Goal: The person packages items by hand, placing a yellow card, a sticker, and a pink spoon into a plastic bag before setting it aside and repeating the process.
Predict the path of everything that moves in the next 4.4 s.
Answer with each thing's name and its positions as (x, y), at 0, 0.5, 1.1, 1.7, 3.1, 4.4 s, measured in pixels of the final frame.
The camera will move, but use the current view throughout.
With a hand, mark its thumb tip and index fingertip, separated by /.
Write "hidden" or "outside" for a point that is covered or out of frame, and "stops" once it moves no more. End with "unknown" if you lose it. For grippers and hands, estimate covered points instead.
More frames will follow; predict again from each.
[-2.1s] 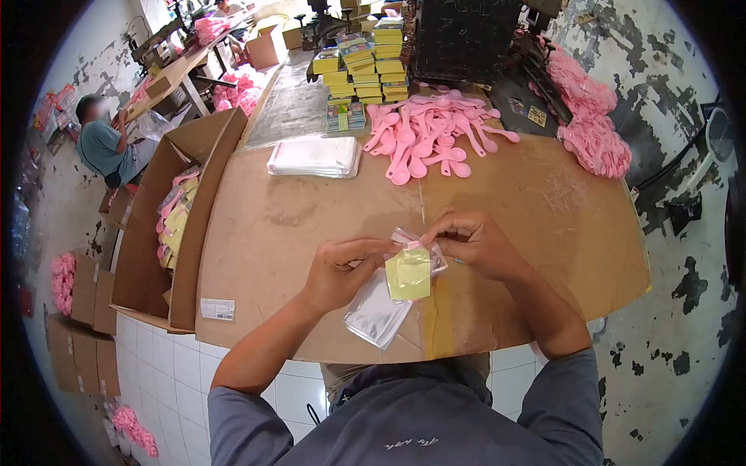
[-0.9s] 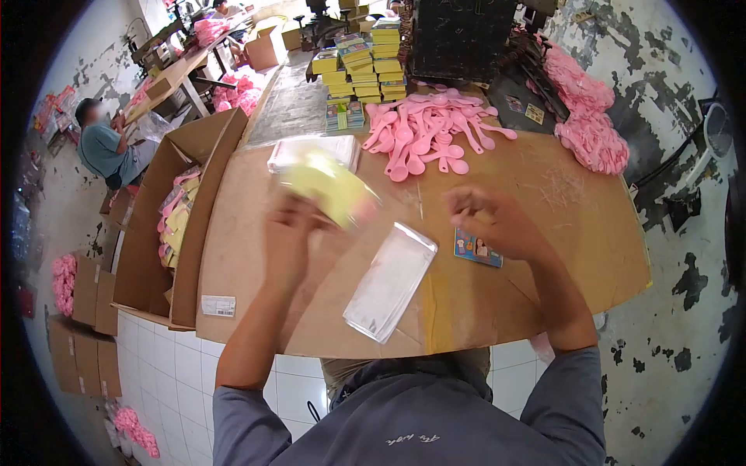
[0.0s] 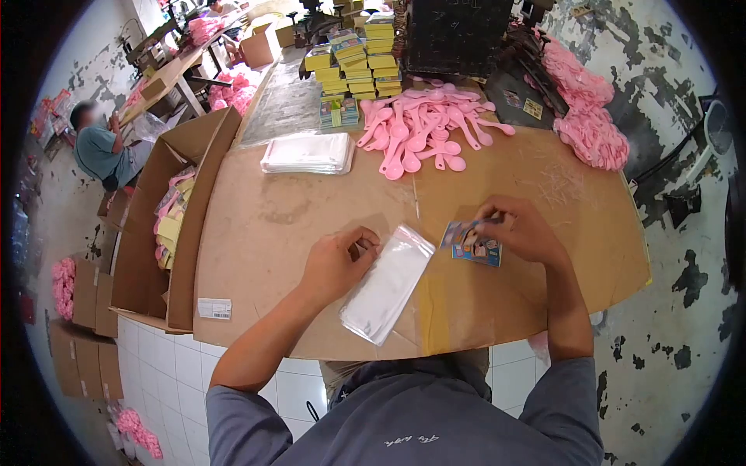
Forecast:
clear plastic bag: (388, 283) (372, 275) (376, 282) (373, 273) (380, 280) (371, 262)
blue picture card with yellow back: (469, 232) (436, 236) (407, 250) (376, 265) (383, 282) (385, 268)
pink plastic spoon: (441, 150) (441, 150) (441, 150) (438, 151) (404, 219) (383, 289)
left hand: (377, 252)/(373, 246) (373, 238)/(368, 220) (388, 257)/(384, 224) (376, 240)/(373, 216) (386, 248)/(392, 237) (372, 246)/(380, 224)
right hand: (480, 233)/(478, 223) (448, 234)/(441, 216) (416, 238)/(410, 220) (449, 175)/(445, 156) (409, 206)/(414, 177) (397, 222)/(389, 208)

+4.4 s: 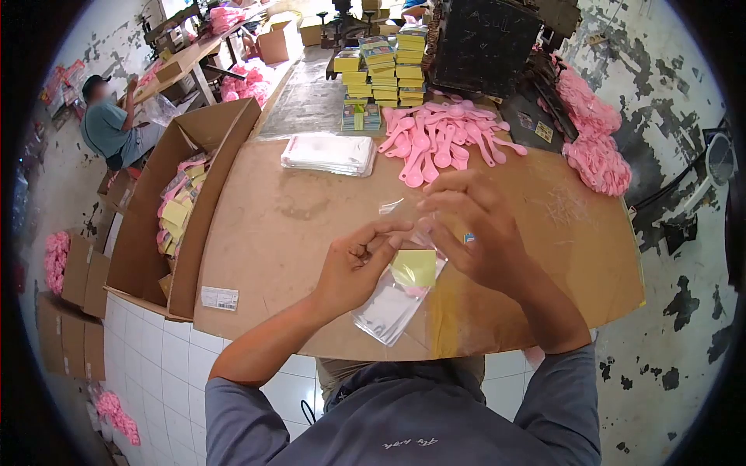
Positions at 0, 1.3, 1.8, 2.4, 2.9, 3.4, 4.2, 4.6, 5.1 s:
clear plastic bag: (411, 259) (412, 262) (412, 264) (423, 266) (423, 265) (411, 241) hidden hidden hidden
blue picture card with yellow back: (414, 268) (411, 272) (412, 265) (423, 265) (423, 263) (413, 240) hidden hidden hidden
pink plastic spoon: (413, 287) hidden (409, 291) (426, 293) (427, 295) (424, 275) hidden hidden hidden
clear plastic bag: (386, 312) (386, 312) (386, 312) (386, 312) (386, 312) (386, 312) (406, 286) (401, 282) (398, 265)
blue picture card with yellow back: (469, 238) (469, 238) (469, 238) (469, 238) (469, 238) (469, 238) (491, 243) (448, 273) (468, 271)
left hand: (398, 247)/(406, 227) (399, 239)/(402, 215) (397, 240)/(403, 224) (393, 250)/(408, 236) (397, 243)/(406, 232) (394, 245)/(397, 233) (403, 261)/(392, 254) (393, 250)/(391, 245) (391, 232)/(390, 231)
right hand: (431, 225)/(428, 210) (587, 206)/(586, 183) (430, 253)/(421, 234) (448, 237)/(438, 234) (445, 248)/(437, 229) (448, 242)/(439, 217) (494, 240)/(494, 232) (448, 272)/(435, 259) (470, 271)/(465, 265)

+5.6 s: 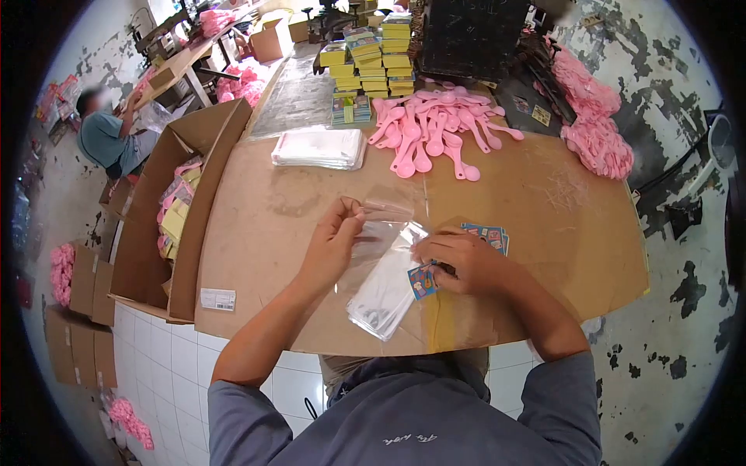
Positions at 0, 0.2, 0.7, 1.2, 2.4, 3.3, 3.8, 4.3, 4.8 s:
clear plastic bag: (379, 250) (379, 255) (386, 266) (373, 269) (392, 255) (378, 255) (386, 263) (383, 270) (389, 272)
blue picture card with yellow back: (427, 280) (430, 276) (420, 281) (439, 227) (407, 239) (380, 251) (388, 259) (386, 263) (386, 270)
pink plastic spoon: hidden hidden hidden hidden (476, 137) (479, 138) (441, 210) (429, 227) (401, 252)
left hand: (362, 216)/(363, 218) (367, 216)/(370, 215) (381, 232)/(384, 232) (378, 228)/(376, 207) (392, 244)/(386, 203) (387, 237)/(386, 204) (396, 248)/(397, 216) (393, 250)/(398, 229) (401, 251)/(409, 235)
right hand: (436, 271)/(423, 259) (443, 269)/(434, 260) (433, 274)/(425, 262) (447, 227)/(443, 212) (437, 234)/(433, 219) (476, 152)/(477, 138) (459, 202)/(450, 196) (450, 213)/(437, 210) (423, 216)/(396, 193)

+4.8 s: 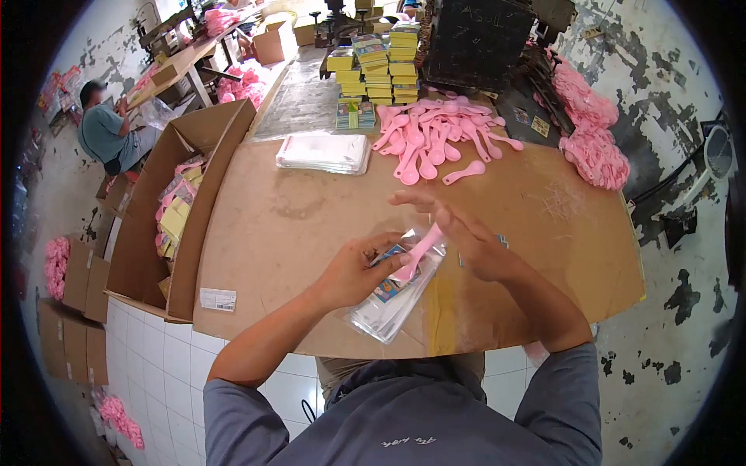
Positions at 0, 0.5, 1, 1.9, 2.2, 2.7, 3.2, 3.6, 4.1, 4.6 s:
clear plastic bag: (396, 275) (403, 274) (416, 250) (404, 259) (408, 266) (413, 256) (418, 266) (421, 265) (417, 261) (248, 146)
blue picture card with yellow back: (393, 273) (403, 282) (420, 264) (404, 279) (408, 286) (414, 280) (418, 268) (420, 267) (417, 264) (246, 146)
pink plastic spoon: (418, 253) (402, 275) (424, 248) (400, 249) (407, 256) (418, 247) (412, 235) (378, 211) (332, 179) (287, 148)
left hand: (406, 255)/(413, 240) (398, 254)/(411, 234) (402, 254)/(405, 217) (394, 247)/(397, 215) (401, 249)/(404, 222) (400, 245)/(405, 226) (398, 241)/(404, 230) (392, 242)/(402, 235) (390, 239)/(397, 226) (241, 171)/(251, 149)
right hand: (432, 221)/(405, 198) (432, 253)/(424, 243) (432, 229)/(425, 217) (525, 187)/(523, 192) (583, 191)/(582, 183) (453, 250)/(441, 226) (435, 236)/(427, 230) (446, 236)/(436, 234) (436, 260)/(426, 238) (484, 225)/(480, 203)

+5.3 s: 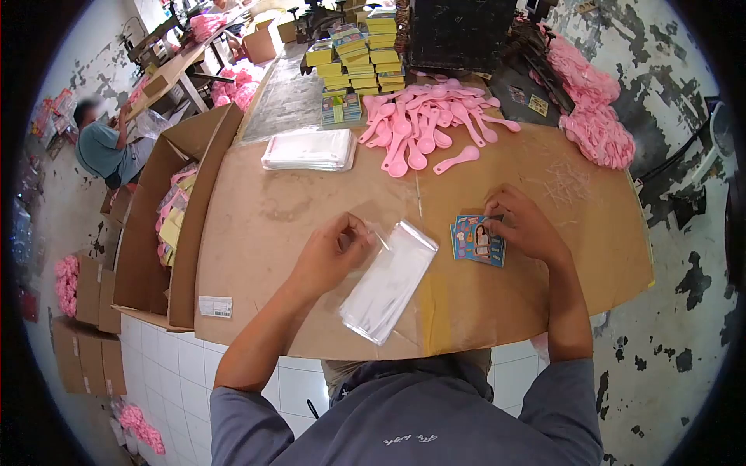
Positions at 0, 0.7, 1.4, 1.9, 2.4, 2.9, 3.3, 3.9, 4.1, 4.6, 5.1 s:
clear plastic bag: (380, 277) (382, 281) (379, 269) (388, 270) (382, 281) (376, 279) (401, 240) (389, 275) (393, 278) (392, 266) (395, 257)
blue picture card with yellow back: (478, 236) (407, 245) (370, 267) (379, 266) (368, 285) (347, 298) (356, 272) (357, 305) (369, 304) (372, 285) (384, 280)
pink plastic spoon: (458, 158) (458, 158) (446, 164) (423, 211) (406, 218) (371, 295) (400, 249) (376, 318) (377, 322) (390, 308) (398, 302)
left hand: (371, 244)/(364, 237) (389, 253)/(381, 213) (379, 241)/(375, 211) (391, 252)/(396, 227) (387, 246)/(396, 235) (385, 256)/(400, 237) (387, 273)/(403, 236) (385, 259)/(382, 220) (388, 264)/(392, 227) (380, 250)/(382, 218) (379, 240)/(387, 224)
right hand: (490, 224)/(490, 213) (435, 230)/(425, 209) (448, 174)/(439, 166) (432, 195)/(426, 157) (425, 212)/(428, 173) (411, 250)/(398, 243) (416, 235)/(412, 221) (399, 241)/(392, 222) (409, 222)/(404, 205) (588, 179)/(583, 165) (419, 260)/(409, 229)

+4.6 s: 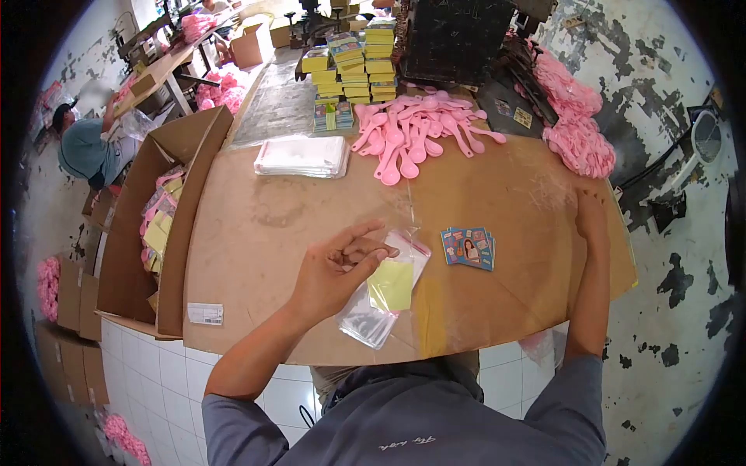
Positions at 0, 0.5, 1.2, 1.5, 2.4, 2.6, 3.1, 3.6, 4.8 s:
clear plastic bag: (392, 270) (395, 262) (406, 273) (406, 272) (214, 143) hidden hidden hidden hidden
blue picture card with yellow back: (390, 284) (396, 278) (405, 273) (406, 271) (207, 147) hidden hidden hidden hidden
pink plastic spoon: (393, 310) (400, 304) (412, 302) (413, 301) (235, 124) hidden hidden hidden hidden
clear plastic bag: (368, 319) (368, 319) (368, 319) (368, 319) (368, 319) (368, 319) (389, 282) stops
blue picture card with yellow back: (467, 247) (467, 247) (467, 247) (467, 247) (467, 247) (467, 247) (476, 237) (434, 277) (416, 262)
left hand: (382, 254)/(383, 223) (380, 245)/(386, 230) (380, 256)/(390, 244) (379, 256)/(389, 243) (206, 183)/(220, 159) (288, 193)/(288, 175) (376, 263)/(368, 255) (371, 255)/(370, 250) (390, 269)/(392, 266)
right hand: (571, 188)/(567, 175) (419, 264)/(409, 234) (430, 244)/(418, 240) (431, 246)/(420, 242) (468, 227)/(456, 203) (481, 235)/(475, 212) (481, 235)/(482, 226) (435, 269)/(421, 260) (411, 243)/(409, 223)

